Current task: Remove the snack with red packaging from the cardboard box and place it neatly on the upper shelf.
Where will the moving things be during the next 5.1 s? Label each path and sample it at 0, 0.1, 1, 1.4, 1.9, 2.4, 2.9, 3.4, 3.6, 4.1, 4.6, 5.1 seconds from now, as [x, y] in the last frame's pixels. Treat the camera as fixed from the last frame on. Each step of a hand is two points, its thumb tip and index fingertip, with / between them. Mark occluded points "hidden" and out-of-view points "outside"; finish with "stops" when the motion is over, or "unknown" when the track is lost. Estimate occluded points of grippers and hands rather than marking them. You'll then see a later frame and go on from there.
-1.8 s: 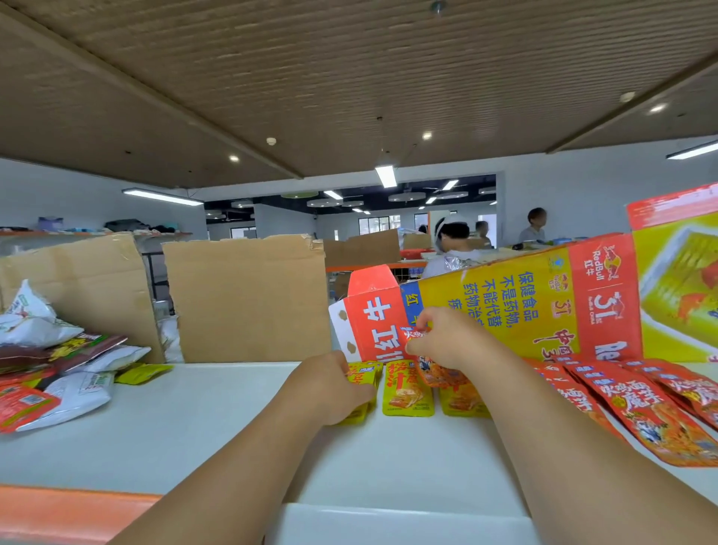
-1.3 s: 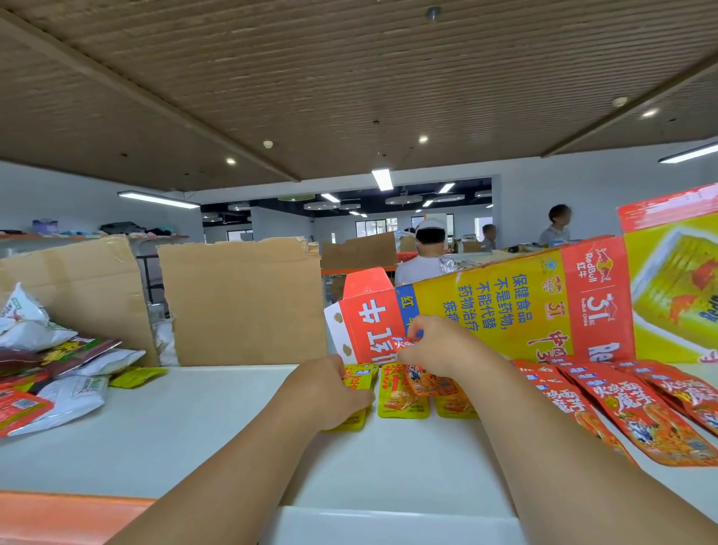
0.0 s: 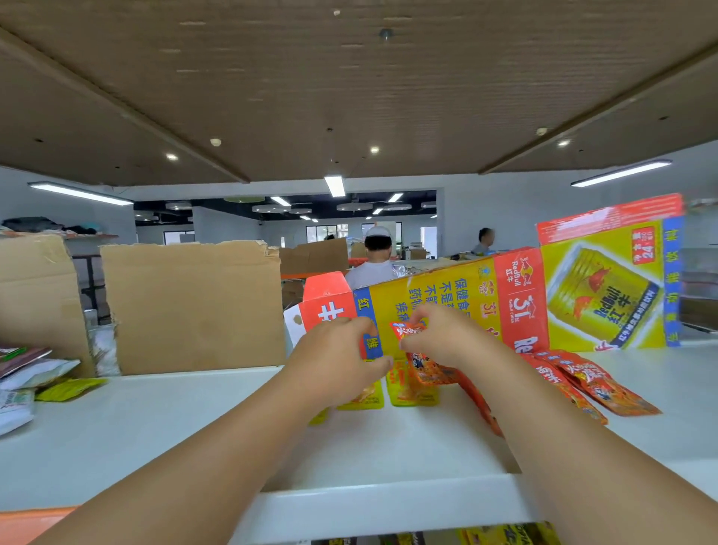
red snack packet: [426, 363] [459, 363] [647, 400] [629, 389] [618, 382] [624, 384] [628, 394] [656, 396] [669, 396] hidden hidden hidden
left hand: [391, 355]/[375, 335] [417, 349]/[399, 325] [551, 360]/[534, 340] [562, 373]/[549, 353] [557, 374]/[544, 357] [556, 375]/[543, 360] [558, 378]/[542, 339] [467, 325]/[455, 289] [404, 312]/[392, 287] [167, 351]/[169, 326] outside/[4, 370] outside
right hand: [402, 340]/[410, 326] [431, 338]/[438, 322] [605, 373]/[610, 356] [605, 382]/[607, 369] [602, 387]/[604, 371] [597, 377]/[604, 366] [579, 362]/[589, 336] [497, 319]/[503, 286] [438, 303]/[441, 272] [213, 328]/[226, 302] [51, 361]/[67, 345] [92, 391]/[91, 395]

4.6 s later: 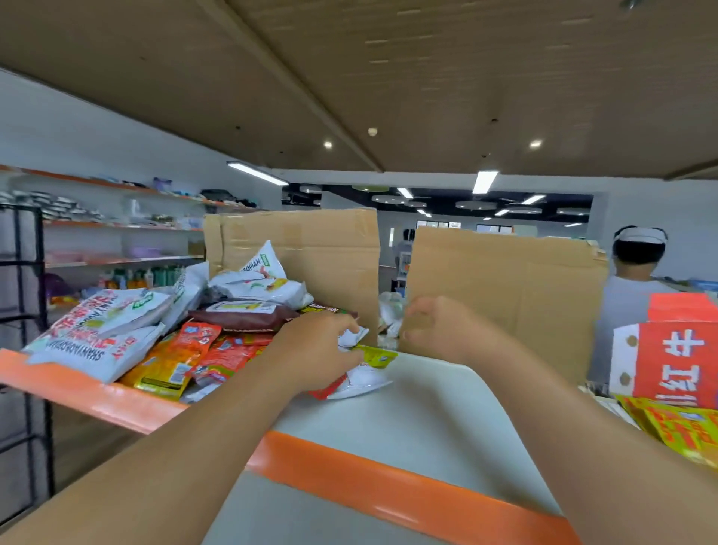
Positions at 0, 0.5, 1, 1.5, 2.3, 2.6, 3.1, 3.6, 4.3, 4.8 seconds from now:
red snack packet: [329, 388] [315, 375] [342, 344] [383, 402] [420, 429] [404, 423] [404, 407] [404, 406] [544, 342] outside
yellow snack packet: [376, 356] [369, 355] [404, 368] [406, 357] [432, 374] [430, 375] [455, 389] [455, 387] [633, 360] outside
left hand: [361, 352]/[359, 332] [314, 402]/[341, 356] [342, 329]/[339, 338] [391, 368]/[413, 349] [437, 427]/[422, 420] [411, 415]/[407, 402] [404, 414]/[412, 402] [408, 413]/[412, 391] [534, 357]/[531, 342] outside/[711, 367]
right hand: [405, 335]/[404, 320] [396, 365]/[382, 367] [414, 374]/[426, 379] [417, 365]/[427, 372] [438, 382]/[436, 369] [451, 370]/[442, 373] [447, 381]/[445, 377] [433, 383]/[447, 380] [614, 350]/[625, 340] outside

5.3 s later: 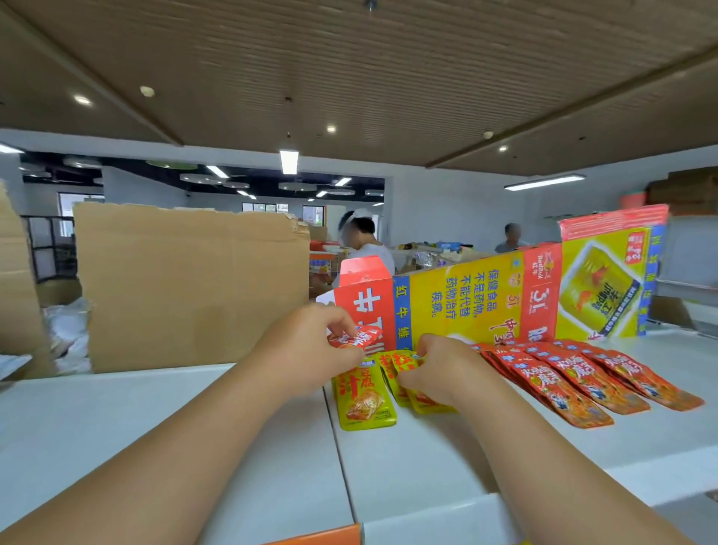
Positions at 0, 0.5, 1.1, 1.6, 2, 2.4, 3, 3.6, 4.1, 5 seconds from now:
red snack packet: [356, 338] [355, 339] [360, 343] [355, 335] [382, 325] [451, 302] [660, 335] [606, 361] [575, 380] [561, 384]
left hand: [361, 349]/[354, 340] [362, 347]/[355, 340] [364, 352]/[357, 344] [368, 347]/[356, 331] [375, 345]/[388, 334] [409, 348]/[413, 339] [589, 355]/[587, 339] [539, 355]/[539, 351] [531, 353]/[527, 349] [536, 355]/[532, 352]
right hand: [402, 370]/[417, 354] [397, 372]/[414, 359] [392, 376]/[413, 360] [377, 344]/[371, 352] [367, 347]/[375, 326] [433, 321]/[458, 295] [633, 349]/[660, 358] [593, 372]/[611, 368] [567, 394]/[601, 407] [548, 399]/[580, 395]

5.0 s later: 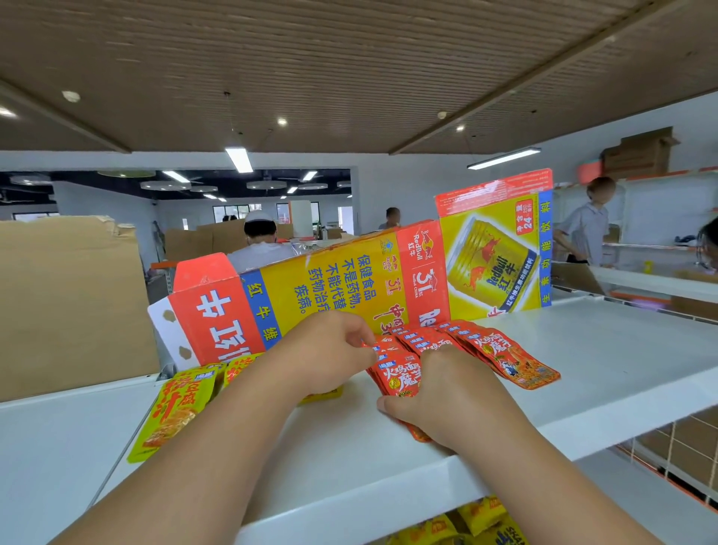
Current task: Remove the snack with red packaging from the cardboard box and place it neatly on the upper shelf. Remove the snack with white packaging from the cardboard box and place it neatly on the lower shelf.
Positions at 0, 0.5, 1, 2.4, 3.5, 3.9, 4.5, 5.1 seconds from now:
left hand: [376, 347]/[375, 344] [378, 346]/[376, 342] [380, 350]/[381, 334] outside outside outside outside outside
right hand: [379, 395]/[422, 386] [372, 389]/[420, 371] [393, 354]/[422, 331] outside outside outside outside outside

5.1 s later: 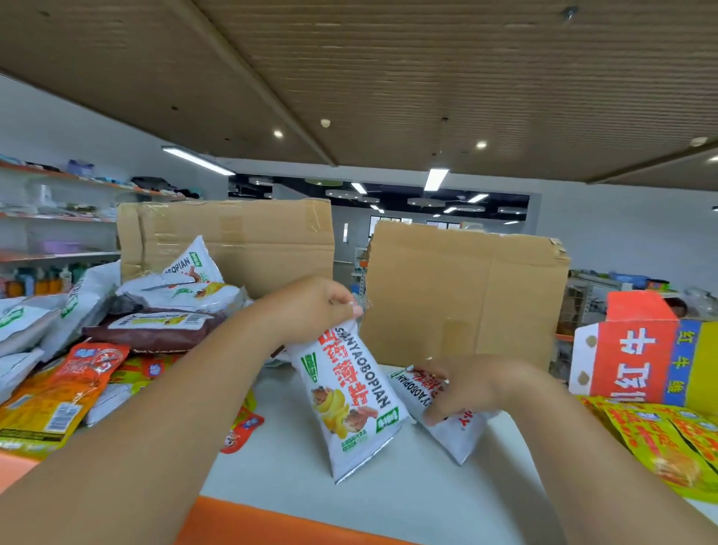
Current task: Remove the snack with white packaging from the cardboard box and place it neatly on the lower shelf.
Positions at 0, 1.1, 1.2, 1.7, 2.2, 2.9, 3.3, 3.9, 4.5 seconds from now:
white snack bag: [348, 393] [337, 420] [336, 420] [347, 425] [359, 435] [628, 473] hidden hidden outside
white snack bag: [443, 410] [463, 394] [460, 397] [456, 430] [430, 459] outside hidden hidden outside
left hand: [363, 304]/[358, 317] [379, 401]/[379, 370] [377, 400]/[380, 370] [380, 401]/[374, 391] [388, 417]/[378, 378] [643, 453]/[612, 385] unknown
right hand: [423, 422]/[412, 377] [484, 377]/[437, 370] [479, 380]/[432, 389] [421, 406]/[417, 400] [405, 430]/[411, 408] outside unknown

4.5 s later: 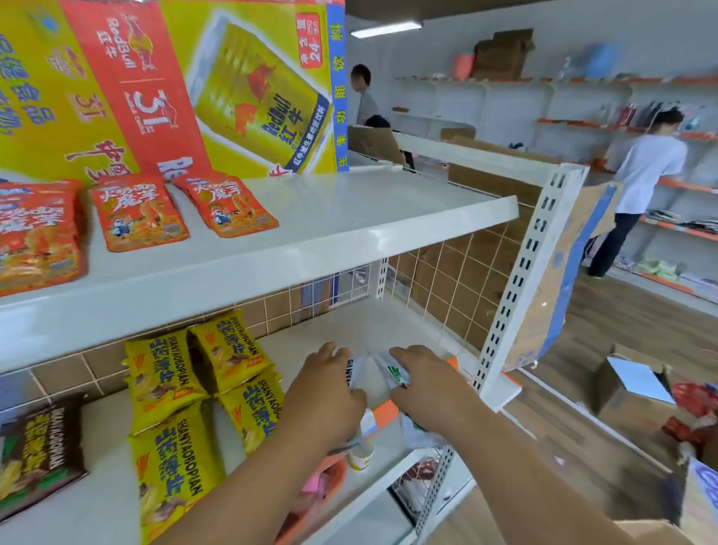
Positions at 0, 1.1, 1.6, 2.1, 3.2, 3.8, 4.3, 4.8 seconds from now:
white snack bag: [356, 382] [328, 349] [309, 334] [302, 330] [350, 314] [349, 313] [366, 315] [366, 315]
white snack bag: [404, 393] [353, 338] [332, 325] [328, 321] [371, 305] [369, 304] [369, 314] [369, 314]
left hand: [355, 385]/[347, 343] [338, 353]/[318, 334] [317, 338]/[299, 321] [311, 337]/[293, 319] [363, 316]/[345, 302] [364, 317]/[342, 303] [369, 327]/[346, 311] [364, 361]/[316, 342]
right hand: [397, 391]/[391, 350] [349, 356]/[343, 331] [328, 334]/[322, 318] [328, 332]/[322, 315] [370, 314]/[362, 299] [367, 315]/[360, 299] [372, 325]/[369, 300] [370, 354]/[363, 318]

